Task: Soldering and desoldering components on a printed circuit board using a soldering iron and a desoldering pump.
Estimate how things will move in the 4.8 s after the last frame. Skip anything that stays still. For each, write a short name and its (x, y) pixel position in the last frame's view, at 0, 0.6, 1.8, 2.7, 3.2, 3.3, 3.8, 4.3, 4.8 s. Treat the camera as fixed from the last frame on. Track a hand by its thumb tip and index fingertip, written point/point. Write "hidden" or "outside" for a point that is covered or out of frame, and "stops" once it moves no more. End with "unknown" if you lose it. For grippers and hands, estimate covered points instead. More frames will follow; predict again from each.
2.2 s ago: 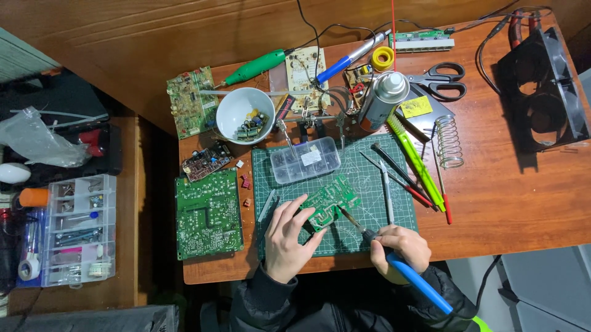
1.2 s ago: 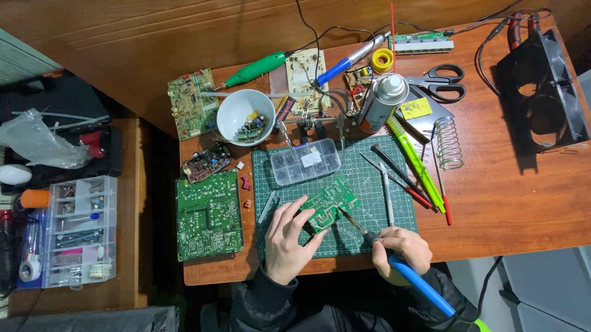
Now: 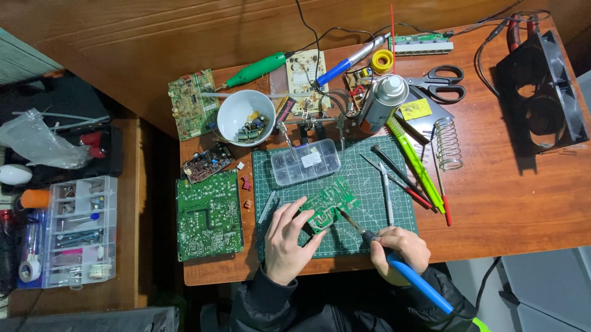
right hand: (372, 240)/(377, 245) (368, 240)/(375, 244) (370, 239)/(374, 245) (364, 242)/(372, 244) (360, 245)/(367, 243) (364, 242)/(371, 246) (360, 247)/(369, 243) (363, 247)/(370, 249) (366, 247)/(372, 252)

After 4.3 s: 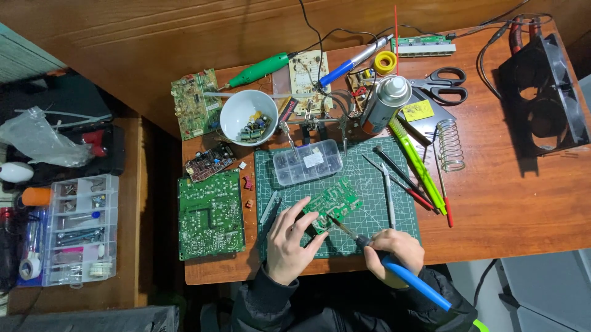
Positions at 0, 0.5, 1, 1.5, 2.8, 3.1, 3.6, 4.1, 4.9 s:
right hand: (365, 247)/(372, 249) (368, 247)/(375, 252) (365, 247)/(371, 248) (370, 247)/(376, 254) (371, 242)/(376, 246) (371, 242)/(375, 247) (369, 243)/(376, 249) (372, 244)/(377, 249) (375, 240)/(379, 249)

